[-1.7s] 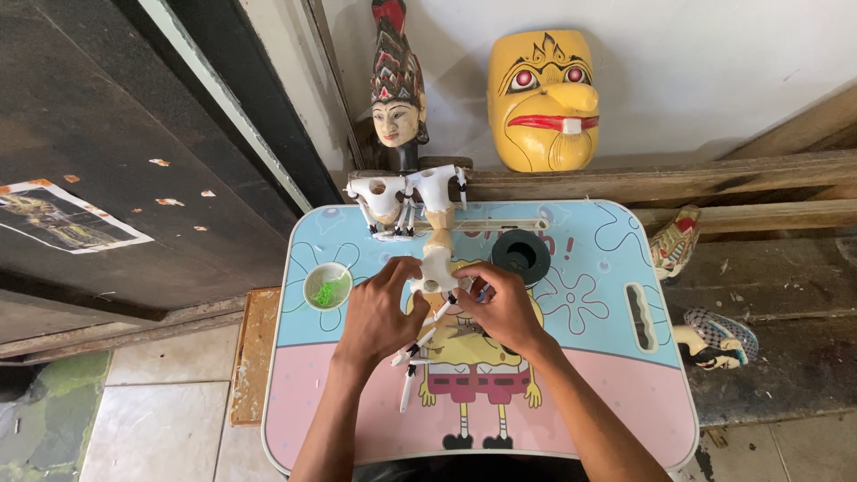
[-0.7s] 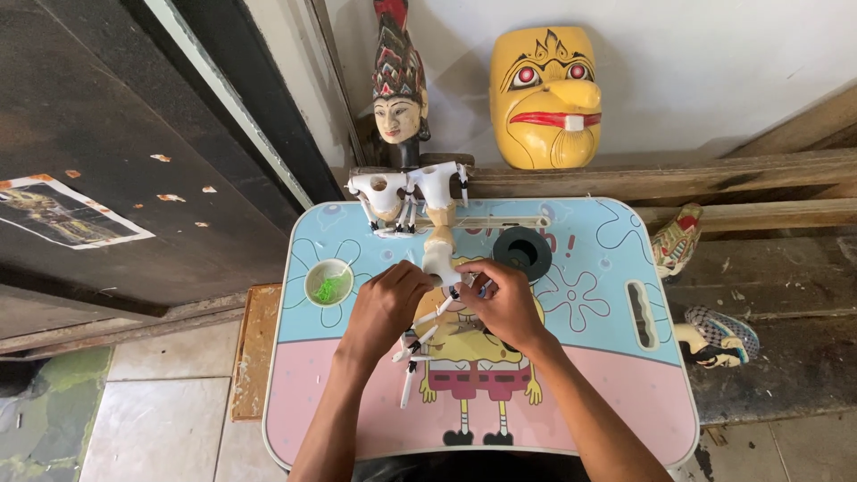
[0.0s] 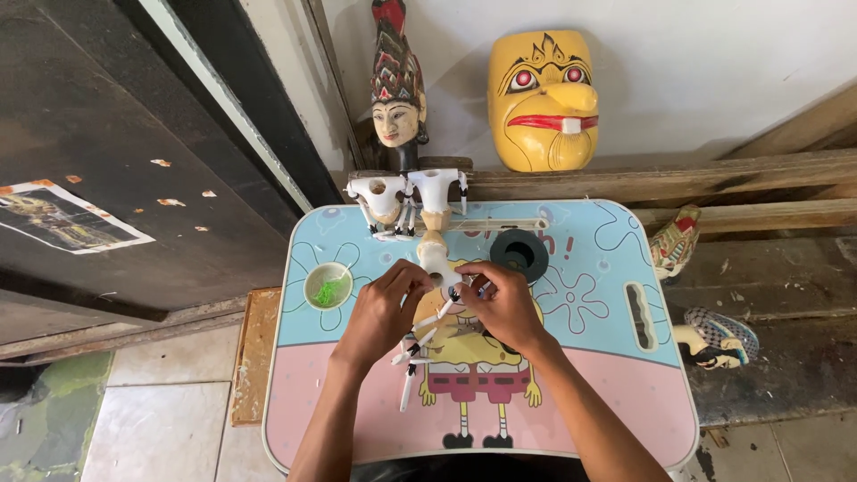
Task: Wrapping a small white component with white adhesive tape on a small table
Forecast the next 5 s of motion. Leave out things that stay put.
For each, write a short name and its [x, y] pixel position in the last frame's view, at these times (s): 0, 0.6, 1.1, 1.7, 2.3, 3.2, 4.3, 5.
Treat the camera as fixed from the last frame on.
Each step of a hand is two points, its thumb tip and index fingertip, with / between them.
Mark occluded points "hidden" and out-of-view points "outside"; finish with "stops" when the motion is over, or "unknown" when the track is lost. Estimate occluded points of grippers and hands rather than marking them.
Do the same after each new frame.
white wooden puppet torso: [435, 261] [431, 261] [432, 265] [444, 264] [455, 262] [463, 254] [467, 249] [467, 249]
white jointed puppet arm: [437, 321] [437, 322] [439, 321] [441, 324] [444, 321] [448, 316] [454, 325] [455, 327]
left hand: [426, 287]/[428, 290] [432, 302]/[431, 303] [400, 291]/[411, 278] [435, 314]/[416, 302] [404, 276]/[394, 289] [428, 281]/[427, 284] stops
right hand: [461, 284]/[455, 267] [461, 285]/[454, 266] [462, 289]/[455, 270] [460, 298]/[463, 284] [463, 297]/[472, 285] [473, 288]/[479, 280] [458, 283]/[449, 279] [457, 284]/[451, 278]

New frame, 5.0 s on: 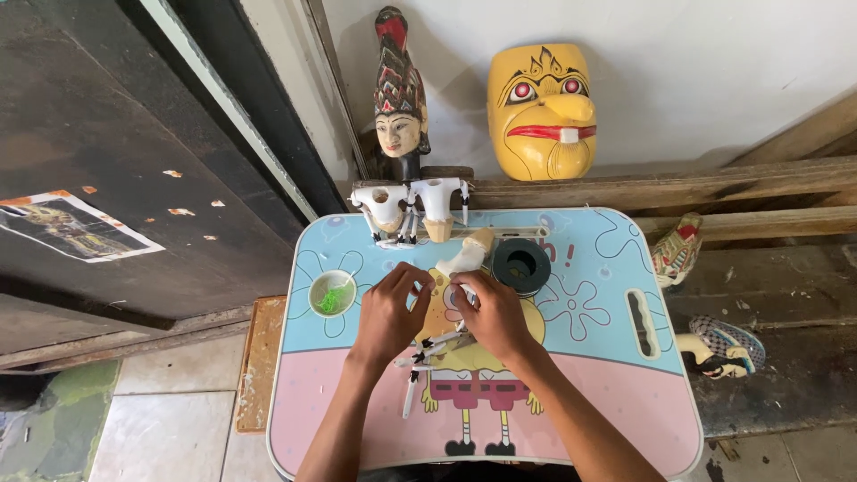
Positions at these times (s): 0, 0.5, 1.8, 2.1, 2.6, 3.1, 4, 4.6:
left hand: [428, 285]/[431, 286] [442, 291]/[445, 292] [418, 273]/[426, 275] [440, 279]/[440, 273] [442, 285]/[450, 271] [440, 288]/[450, 284] [441, 284]/[443, 280] [444, 286]/[445, 278]

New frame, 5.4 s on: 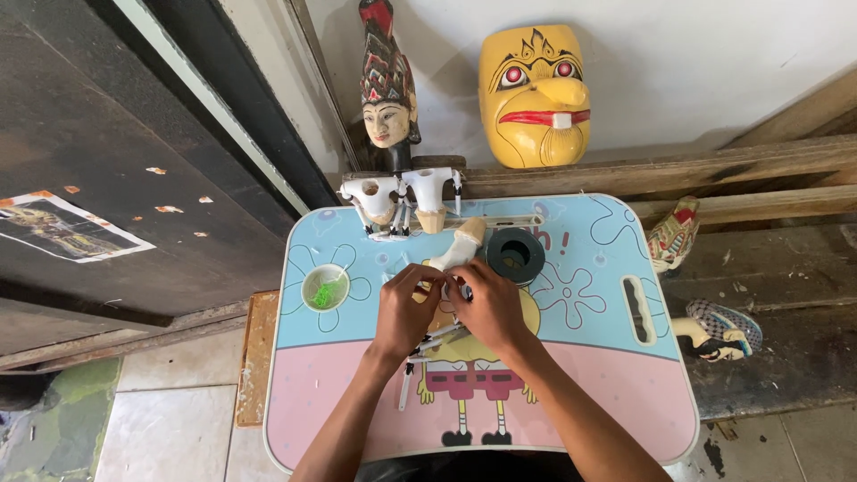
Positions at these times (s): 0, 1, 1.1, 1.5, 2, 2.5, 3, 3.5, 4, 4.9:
left hand: [441, 283]/[446, 279] [438, 282]/[440, 270] [435, 281]/[440, 265] [438, 281]/[437, 260] [436, 279]/[437, 260] [432, 278]/[434, 263] [432, 277]/[433, 264] [432, 279]/[431, 263] [431, 279]/[430, 264] [435, 277]/[436, 267]

